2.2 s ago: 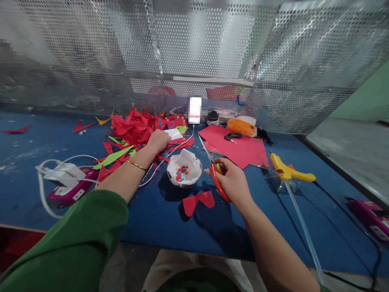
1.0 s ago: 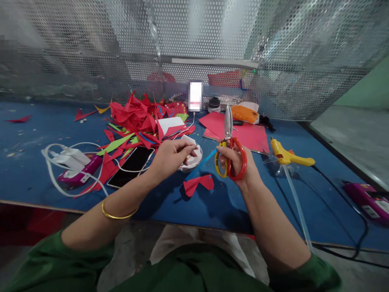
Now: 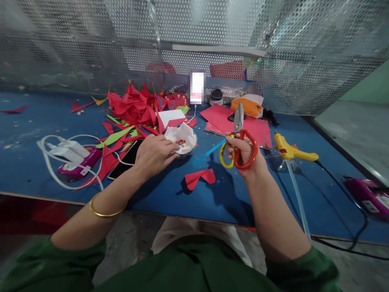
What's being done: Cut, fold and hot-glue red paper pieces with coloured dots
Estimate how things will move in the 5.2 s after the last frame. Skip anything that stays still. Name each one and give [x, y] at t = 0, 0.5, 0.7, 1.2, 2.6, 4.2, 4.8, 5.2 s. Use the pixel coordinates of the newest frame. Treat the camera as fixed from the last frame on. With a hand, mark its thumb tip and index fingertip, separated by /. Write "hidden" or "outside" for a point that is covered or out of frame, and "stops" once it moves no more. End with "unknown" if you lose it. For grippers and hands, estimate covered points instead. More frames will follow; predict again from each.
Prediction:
red and yellow handled scissors: [238, 138] [222, 143] [233, 142] [239, 187] [236, 188] [241, 170] [243, 170] [244, 171]
blue paper strip: [215, 148] [209, 149] [208, 149] [209, 152] [209, 154] [207, 144] [210, 142] [212, 141]
white square sheet: [171, 118] [171, 118] [171, 118] [171, 118] [171, 118] [171, 118] [173, 109] [162, 73]
left hand: [180, 153]/[179, 152] [211, 153]/[209, 154] [210, 153]/[208, 156] [208, 154]/[209, 157] [209, 156]/[209, 160] [168, 112]/[170, 110] [171, 103]/[166, 103] [146, 67]/[148, 72]
right hand: [225, 138]/[230, 136] [208, 145]/[212, 139] [220, 139]/[223, 137] [226, 193]/[227, 174] [223, 191]/[221, 180] [229, 170]/[228, 162] stops

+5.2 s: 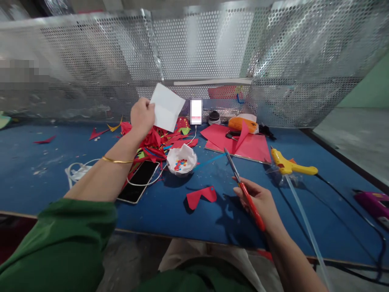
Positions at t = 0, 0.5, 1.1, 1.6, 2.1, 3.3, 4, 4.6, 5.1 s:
red and yellow handled scissors: [243, 188] [255, 193] [264, 193] [220, 183] [215, 184] [214, 194] stops
blue paper strip: [211, 160] [217, 161] [223, 160] [184, 169] [183, 169] [190, 168] stops
white paper bowl of coloured dots: [182, 160] [182, 160] [222, 163] [219, 163] stops
white square sheet: [166, 107] [179, 146] [201, 153] [179, 165] [190, 167] stops
left hand: [154, 105]/[155, 108] [171, 153]/[174, 151] [192, 153]/[191, 156] [170, 159]/[171, 161] [178, 153]/[182, 154] [190, 169]/[189, 172] [190, 170]/[189, 173] [188, 168]/[187, 168] [188, 169]/[188, 170]
right hand: [229, 190]/[230, 179] [243, 196]/[239, 184] [251, 194]/[246, 182] [209, 184]/[209, 178] [204, 186]/[205, 180] [205, 202]/[206, 188] [206, 199]/[204, 188] [210, 201]/[209, 184] [207, 200]/[205, 187]

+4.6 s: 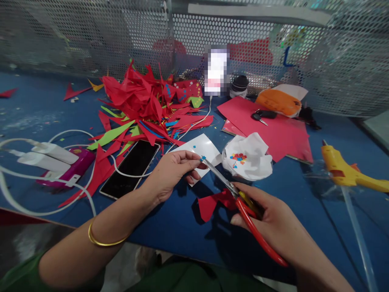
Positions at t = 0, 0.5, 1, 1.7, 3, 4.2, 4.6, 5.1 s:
left hand: [202, 161]/[201, 161] [203, 163]/[202, 163] [205, 163]/[203, 166] [205, 164]/[202, 170] [205, 162]/[203, 166] [203, 164]/[201, 171] [202, 164]/[201, 170] [203, 159]/[200, 165]
right hand: [232, 213]/[229, 185] [228, 212]/[223, 189] [229, 212]/[223, 197] [229, 210]/[224, 199] [230, 214]/[222, 197] [228, 212]/[223, 193] [231, 210]/[226, 189] [228, 219]/[227, 187]

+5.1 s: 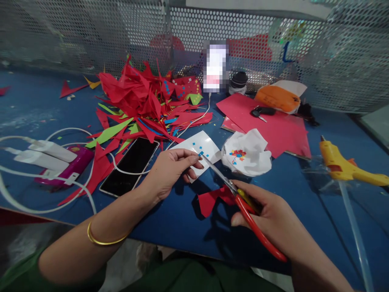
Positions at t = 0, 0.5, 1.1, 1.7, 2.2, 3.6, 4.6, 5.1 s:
right hand: [228, 214]/[226, 183] [228, 209]/[223, 192] [228, 206]/[222, 191] [228, 207]/[222, 189] [228, 213]/[227, 183] [228, 208]/[223, 186] [229, 212]/[225, 185] [229, 209]/[223, 189]

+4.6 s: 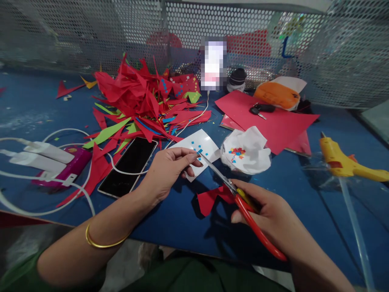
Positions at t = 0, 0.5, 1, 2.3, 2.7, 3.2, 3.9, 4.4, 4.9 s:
red and yellow handled scissors: [239, 195] [239, 196] [238, 196] [242, 196] [239, 196] [239, 196] [238, 197] [253, 191] [319, 186]
blue paper strip: [199, 152] [200, 156] [201, 156] [199, 153] [200, 155] [201, 157] [202, 157] [193, 156] [185, 155]
left hand: [201, 153]/[199, 158] [203, 157]/[201, 159] [204, 157]/[201, 161] [201, 154]/[199, 158] [201, 155]/[201, 159] [203, 157]/[202, 160] [202, 158]/[202, 163] [193, 147]/[193, 152] [189, 142]/[194, 146]
right hand: [228, 211]/[224, 183] [229, 208]/[222, 188] [228, 208]/[222, 192] [229, 211]/[227, 183] [228, 213]/[226, 184] [228, 210]/[224, 195] [228, 209]/[225, 200] [238, 197]/[237, 176] [290, 172]/[294, 165]

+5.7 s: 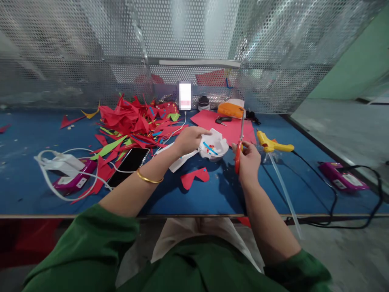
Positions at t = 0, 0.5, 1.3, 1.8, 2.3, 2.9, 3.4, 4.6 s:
red and yellow handled scissors: [240, 146] [233, 156] [227, 161] [233, 159] stops
white square sheet: [178, 160] [177, 154] [176, 151] stops
red paper butterfly cutout: [194, 177] [194, 177] [196, 178] [196, 168] [199, 168] [196, 170] [193, 165] [186, 156]
yellow hot glue gun: [272, 144] [272, 144] [272, 144] [266, 142] [269, 144] [267, 143] [287, 126] [213, 160]
left hand: [199, 139]/[212, 139] [166, 142]/[167, 142] [201, 173]/[195, 173] [199, 166]/[197, 168] [202, 165]/[201, 164] [201, 166]/[201, 167] [197, 162]/[197, 163] [189, 153]/[189, 154]
right hand: [232, 143]/[237, 142] [235, 155]/[242, 154] [229, 157]/[235, 157] [268, 150]/[267, 148] [248, 156]/[244, 152] [276, 148]/[270, 144] [274, 132]/[270, 134] [209, 168]/[211, 166]

